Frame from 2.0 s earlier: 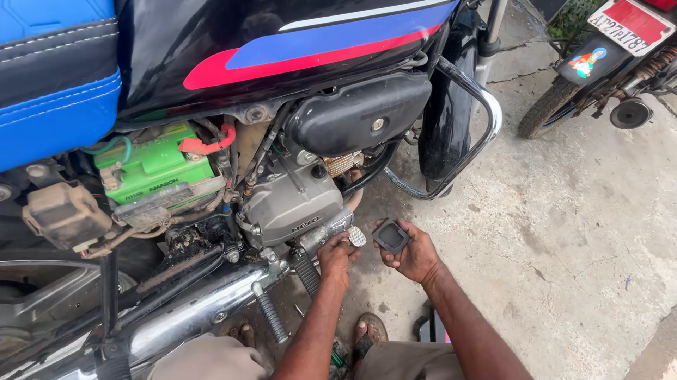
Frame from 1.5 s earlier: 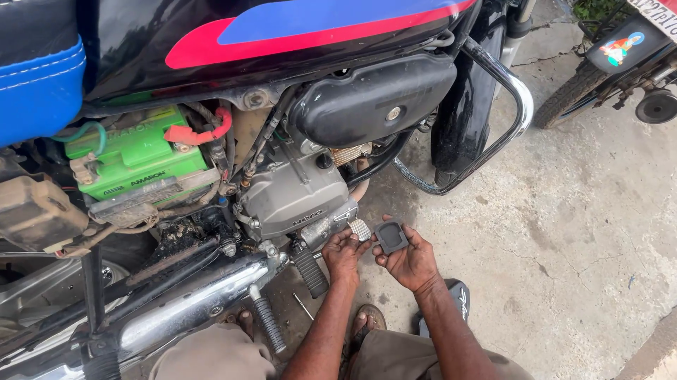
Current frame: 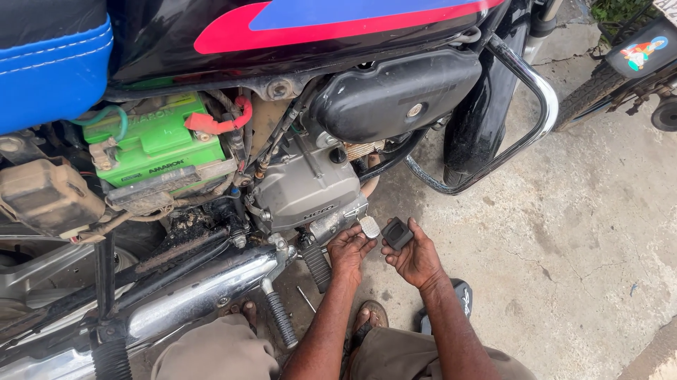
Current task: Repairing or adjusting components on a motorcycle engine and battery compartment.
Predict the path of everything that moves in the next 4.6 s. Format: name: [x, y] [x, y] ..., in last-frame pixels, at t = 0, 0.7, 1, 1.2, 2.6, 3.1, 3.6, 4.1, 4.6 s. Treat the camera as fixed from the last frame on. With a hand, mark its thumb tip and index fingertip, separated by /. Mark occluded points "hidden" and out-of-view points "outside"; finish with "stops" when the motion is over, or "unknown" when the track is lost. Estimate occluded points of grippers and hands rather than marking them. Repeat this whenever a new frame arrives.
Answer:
black rubber brake pedal cover: [397, 234] [379, 232] [374, 235] [371, 237] hidden [361, 229] [362, 244] stops
left hand: [361, 235]/[362, 229] [372, 239]/[365, 228] [368, 236]/[367, 229] [364, 235]/[364, 230] [362, 241]/[356, 240] [350, 221]/[352, 227] [354, 228]/[356, 233] [355, 227]/[347, 234] [356, 228]/[358, 235]
right hand: [414, 219]/[389, 223] [377, 240]/[386, 219] [369, 251]/[382, 219] [364, 252]/[379, 219] [371, 255]/[375, 249] [351, 241]/[374, 213] [363, 227]/[355, 233] [362, 223]/[355, 232] [358, 225]/[356, 237]

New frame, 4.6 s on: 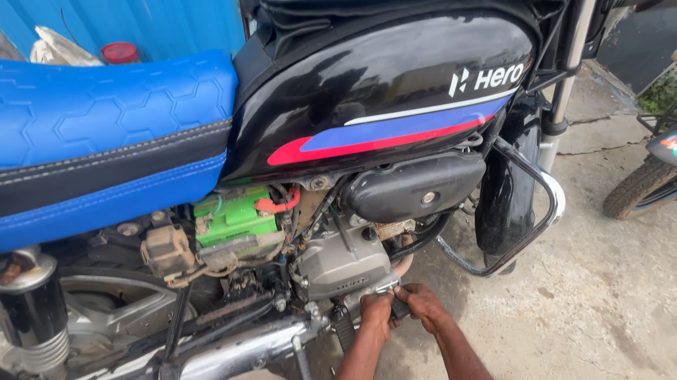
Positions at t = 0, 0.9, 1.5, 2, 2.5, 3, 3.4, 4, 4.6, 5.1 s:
left hand: [393, 290]/[395, 297] [390, 287]/[388, 292] [390, 286]/[393, 290] [391, 306]/[384, 302] [386, 291]/[379, 294] [383, 289]/[381, 301] [383, 289]/[380, 301] [381, 290]/[381, 301] [384, 290]/[384, 302] [382, 290]/[383, 296]
right hand: [395, 288]/[394, 300] [393, 281]/[392, 288] [395, 280]/[391, 285] [397, 297]/[394, 296] [391, 283]/[390, 286] [386, 284]/[387, 289] stops

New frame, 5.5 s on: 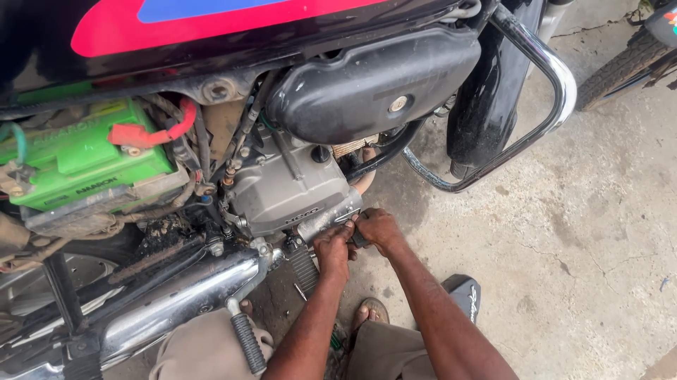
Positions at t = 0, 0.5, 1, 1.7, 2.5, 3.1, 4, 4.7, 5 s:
black rubber brake pedal cover: [360, 236] [362, 233] [367, 221] [384, 228] [385, 233] [371, 227] [363, 223] [358, 240] [359, 242]
left hand: [350, 219]/[352, 224] [354, 222]/[355, 224] [366, 232]/[359, 224] [347, 217]/[350, 210] [349, 218]/[354, 209] [356, 229]/[353, 212] [356, 227]/[349, 212] [353, 227]/[353, 226] [350, 223]/[351, 231]
right hand: [353, 211]/[359, 219] [355, 216]/[362, 214] [362, 249]/[381, 215] [405, 221]/[377, 232] [398, 215]/[390, 221] [367, 241]/[376, 214] [355, 216]/[363, 209] [360, 218]/[350, 222] [357, 217]/[351, 229]

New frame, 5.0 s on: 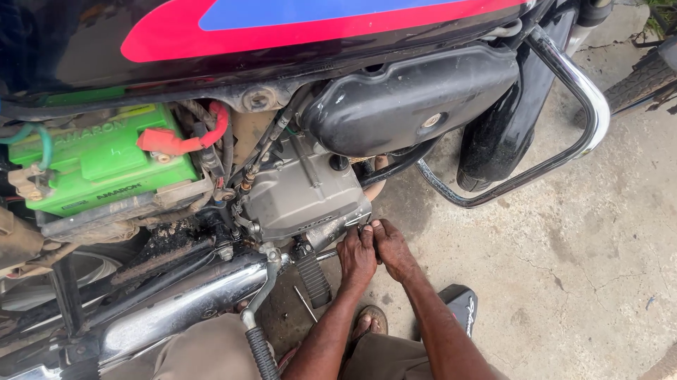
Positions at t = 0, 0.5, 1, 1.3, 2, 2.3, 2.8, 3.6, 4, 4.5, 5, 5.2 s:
black rubber brake pedal cover: [376, 245] [378, 247] [379, 243] [383, 240] [381, 247] [380, 234] [383, 242] [392, 246] [387, 245] [381, 241] [386, 243] [387, 246]
left hand: [368, 226]/[366, 233] [368, 232]/[372, 236] [372, 232]/[378, 228] [373, 227]/[378, 219] [380, 235]/[377, 224] [389, 234]/[387, 223] [389, 243]/[385, 228] [389, 231]/[385, 227] [386, 229]/[385, 228] [374, 230]/[377, 230] [376, 227]/[384, 233] [378, 229]/[386, 232]
right hand: [375, 220]/[367, 231] [375, 224]/[368, 231] [382, 225]/[372, 225] [384, 222]/[376, 224] [396, 231]/[381, 240] [404, 209]/[408, 235] [399, 221]/[395, 234] [396, 221]/[384, 226] [390, 218]/[382, 229] [382, 225]/[381, 227] [391, 219]/[384, 228] [383, 237]/[384, 231]

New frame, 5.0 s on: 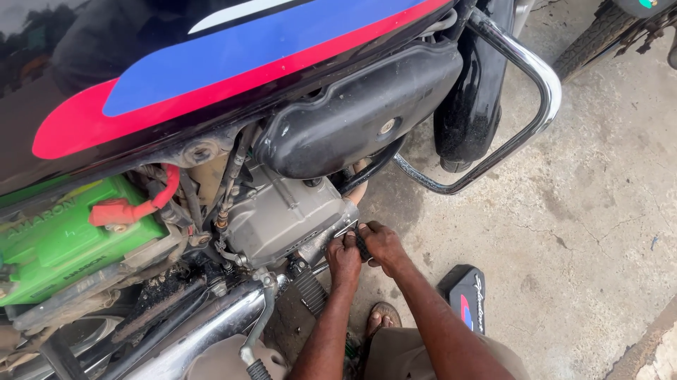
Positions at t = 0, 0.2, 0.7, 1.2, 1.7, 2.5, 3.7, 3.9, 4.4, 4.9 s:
black rubber brake pedal cover: [363, 246] [365, 249] [365, 236] [367, 243] [366, 239] [361, 238] [361, 239] [361, 237] [354, 234] [353, 228]
left hand: [350, 232]/[361, 235] [352, 234]/[362, 235] [353, 221]/[358, 222] [355, 223]/[358, 220] [352, 224]/[357, 224] [348, 225]/[353, 228] [344, 224]/[352, 223] [344, 223]/[350, 219] [338, 224]/[348, 226] [336, 220]/[346, 223]
right hand: [363, 222]/[359, 230] [359, 240]/[361, 233] [364, 214]/[362, 222] [361, 211]/[354, 218] [366, 213]/[357, 221] [356, 226]/[358, 222] [354, 231]/[358, 222] [355, 221]/[356, 220] [356, 211]/[346, 220] [361, 204]/[347, 216]

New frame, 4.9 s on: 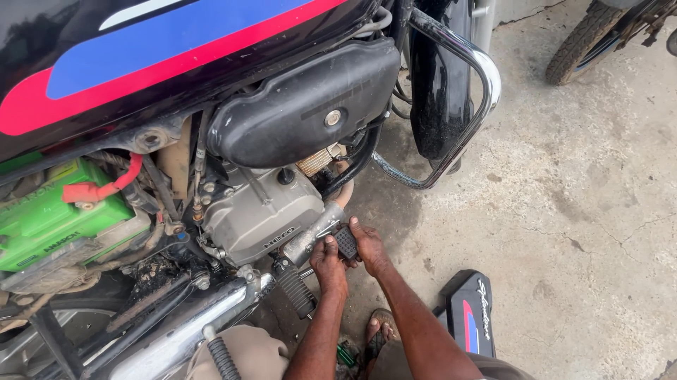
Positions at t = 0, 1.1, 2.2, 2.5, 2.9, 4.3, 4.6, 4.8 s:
left hand: [328, 235]/[339, 238] [339, 236]/[344, 235] [340, 237]/[347, 238] [337, 238]/[344, 237] [336, 242]/[341, 237] [327, 240]/[336, 232] [323, 246]/[333, 236] [320, 248]/[331, 238]
right hand: [351, 218]/[341, 231] [370, 223]/[361, 230] [345, 256]/[366, 230] [339, 259]/[355, 240] [336, 260]/[353, 233] [338, 244]/[339, 231] [328, 253]/[337, 243] [327, 258]/[332, 246]

